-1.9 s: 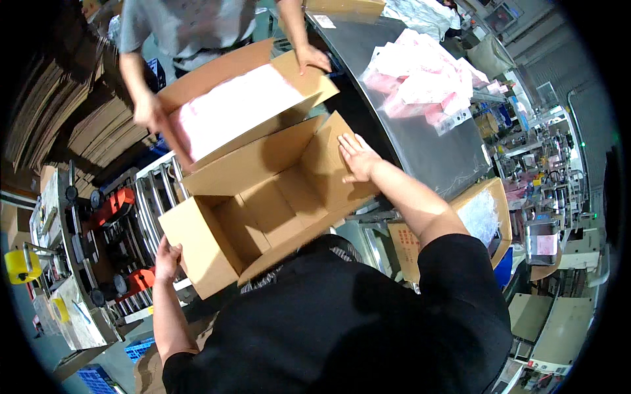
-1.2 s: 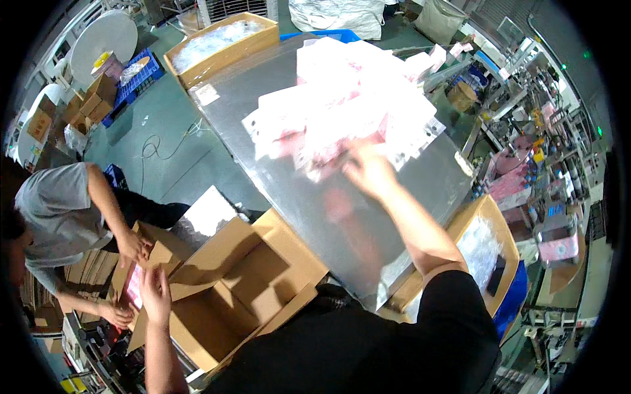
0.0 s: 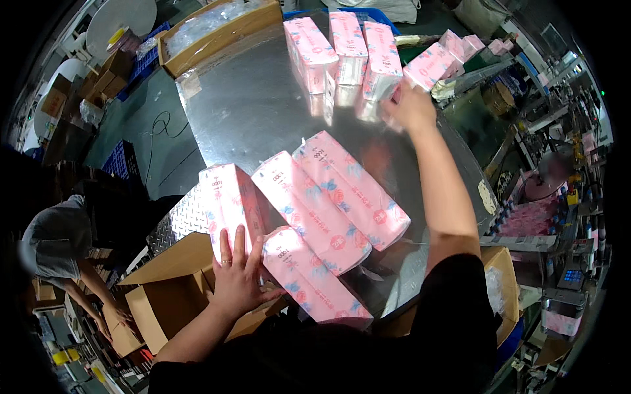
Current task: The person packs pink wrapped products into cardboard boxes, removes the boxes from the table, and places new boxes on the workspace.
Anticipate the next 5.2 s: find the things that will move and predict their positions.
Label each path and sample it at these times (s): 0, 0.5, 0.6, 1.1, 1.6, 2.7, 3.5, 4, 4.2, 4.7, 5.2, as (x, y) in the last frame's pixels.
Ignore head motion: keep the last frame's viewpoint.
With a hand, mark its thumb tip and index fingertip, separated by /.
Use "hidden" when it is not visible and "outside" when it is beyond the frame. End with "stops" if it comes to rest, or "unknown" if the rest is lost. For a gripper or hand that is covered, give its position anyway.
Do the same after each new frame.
row of pink wrapped tissue packs: (311, 217) (315, 212) (324, 204) (340, 209) (344, 189) (211, 302) (218, 293) stops
small clear plastic packet: hidden hidden hidden hidden hidden hidden hidden hidden (429, 359) (375, 379) (198, 314)
left hand: (280, 294)/(259, 240) (296, 290)/(263, 250) (299, 277)/(269, 233) (284, 296)/(302, 256) (228, 166)/(264, 168) (182, 341)/(175, 302) (202, 307)/(203, 296) (210, 311)/(209, 298) (207, 308)/(207, 296) (210, 324)/(213, 309) (226, 347)/(228, 338)
right hand: (385, 104)/(402, 84) (410, 144)/(406, 126) (417, 183)/(411, 167) (401, 270)/(405, 238) (432, 187)/(418, 179) (249, 307)/(229, 274) (450, 342)/(462, 349) (410, 330)/(416, 325) (440, 353)/(436, 345) (412, 385)/(388, 371) (196, 325)/(192, 308)

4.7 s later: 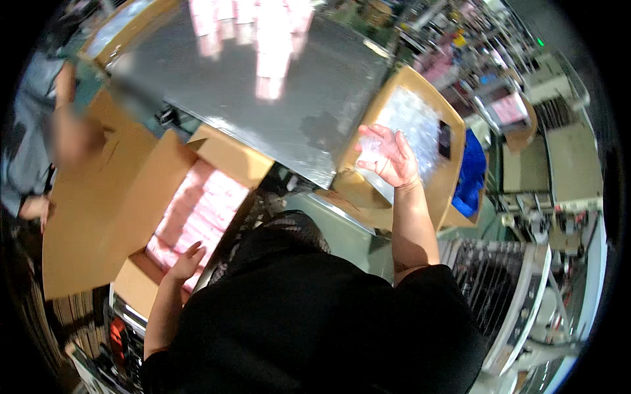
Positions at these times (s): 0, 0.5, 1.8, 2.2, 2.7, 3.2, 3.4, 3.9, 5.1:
row of pink wrapped tissue packs: (276, 34) (276, 34) (276, 34) (275, 30) (244, 72) (251, 65) (264, 62) (281, 83) (194, 217)
small clear plastic packet: (373, 148) (187, 215) hidden hidden hidden hidden hidden hidden hidden
left hand: (205, 253)/(201, 244) (229, 249)/(228, 250) (224, 70)/(212, 53) (285, 18)/(279, 14) (266, 112)/(245, 96) (268, 105)/(245, 80) (251, 90)/(225, 71) (192, 81)/(201, 82) (154, 255)/(156, 250)
right hand: (403, 131)/(374, 126) (189, 227)/(180, 218) (352, 79)/(360, 61) (295, 19)/(309, 2) (287, 53)/(286, 32) (259, 18)/outside (294, 35)/(307, 16) (358, 81)/(360, 79) (198, 140)/(209, 150)

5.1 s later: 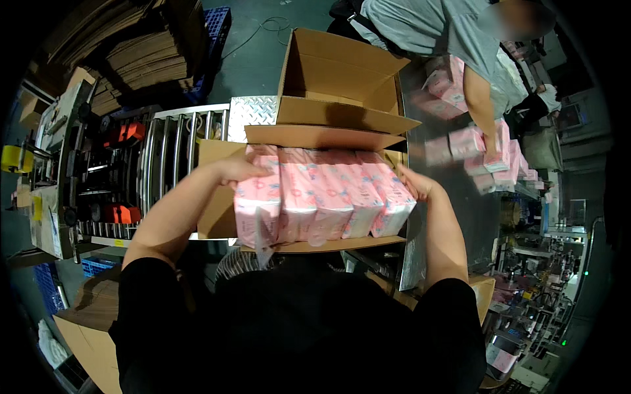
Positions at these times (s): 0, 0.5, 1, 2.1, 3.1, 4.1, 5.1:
brown cardboard box: (311, 195) (311, 195) (288, 187) (274, 189) (107, 173) (90, 202) hidden
brown cardboard box: (89, 350) (89, 350) (89, 350) (89, 350) (89, 350) (115, 381) hidden
row of pink wrapped tissue packs: (323, 195) (279, 195) (283, 190) hidden hidden hidden hidden
left hand: (266, 169)/(262, 162) (244, 220)/(232, 175) (209, 188)/(197, 161) (225, 174)/(212, 181) (167, 187)/(153, 163) (127, 340)/(114, 332) unknown
right hand: (391, 168)/(380, 178) (327, 212)/(342, 174) (367, 184)/(386, 162) (348, 188)/(352, 175) (165, 141)/(175, 128) (271, 197)/(267, 190) (228, 265)/(178, 215)

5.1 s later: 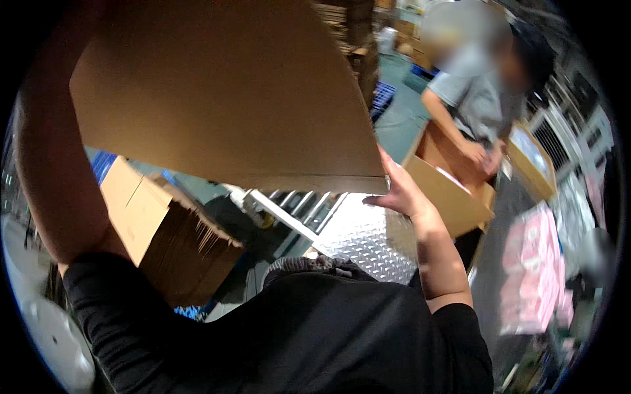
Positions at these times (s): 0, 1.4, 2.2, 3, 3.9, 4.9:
brown cardboard box: (222, 98) (398, 213) (346, 179) (393, 218) (414, 249) (393, 242)
left hand: outside (339, 241)/(349, 241) (294, 140)/(302, 159) (303, 175)/(308, 167) (338, 210)/(338, 189) (344, 200)/(338, 203)
right hand: (364, 197)/(372, 144) (392, 245)/(397, 245) (398, 228)/(398, 225) (414, 267)/(434, 251) (436, 285)/(445, 273) (465, 368)/(466, 369)

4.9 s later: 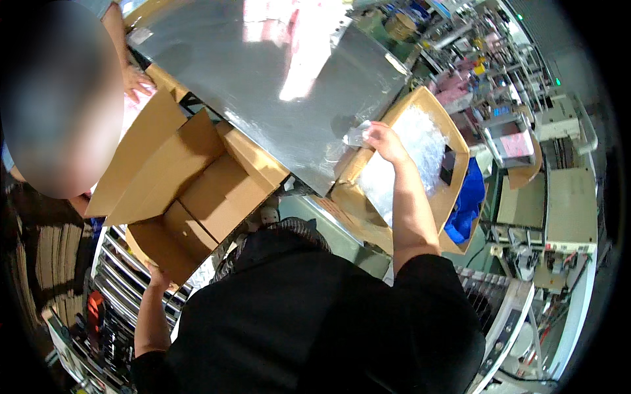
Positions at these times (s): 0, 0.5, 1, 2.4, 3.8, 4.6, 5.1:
brown cardboard box: (195, 197) (204, 213) (174, 218) stops
row of pink wrapped tissue packs: (306, 34) (306, 34) (298, 32) (261, 79) (268, 76) (170, 226) (185, 221)
small clear plastic packet: (357, 136) (196, 180) (165, 224) hidden hidden hidden hidden
left hand: (155, 256)/(159, 256) (156, 264)/(156, 273) (157, 232)/(153, 230) (272, 87)/(254, 68) (195, 59)/(221, 60) (110, 257)/(120, 258) (201, 269)/(183, 253)
right hand: (365, 136)/(367, 133) (210, 185)/(198, 171) (310, 49)/(342, 25) (311, 37)/(324, 15) (329, 57)/(323, 57) (182, 160)/(188, 166) (231, 217)/(210, 219)

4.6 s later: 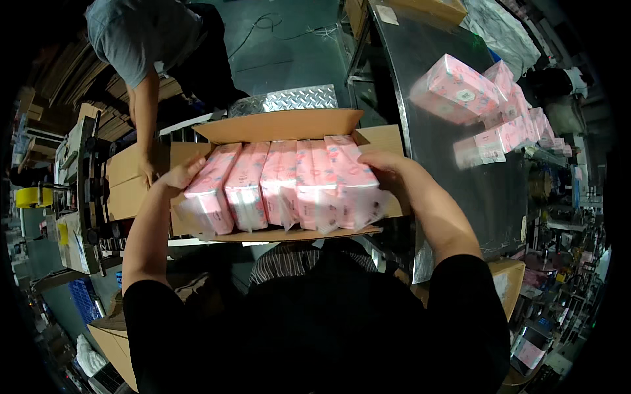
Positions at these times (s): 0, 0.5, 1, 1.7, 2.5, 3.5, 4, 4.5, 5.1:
row of pink wrapped tissue packs: (281, 185) (286, 186) (312, 196) (312, 196) (312, 196) (312, 196) hidden hidden hidden
row of pink wrapped tissue packs: (478, 108) (478, 108) (488, 112) (480, 112) (479, 126) (456, 154) (361, 175) (289, 185) (280, 184)
left hand: (208, 156)/(211, 161) (265, 235)/(261, 207) (406, 95)/(419, 68) (477, 144)/(477, 117) (457, 122)/(458, 106) (422, 99)/(434, 114) (250, 104)/(292, 116) (239, 189)/(230, 160) (238, 214)/(231, 179)
right hand: (353, 158)/(347, 162) (327, 223)/(309, 206) (505, 137)/(517, 136) (509, 121)/(522, 121) (504, 158)/(516, 138) (496, 173)/(487, 166) (399, 151)/(384, 154) (350, 165)/(358, 167) (354, 169)/(357, 139)

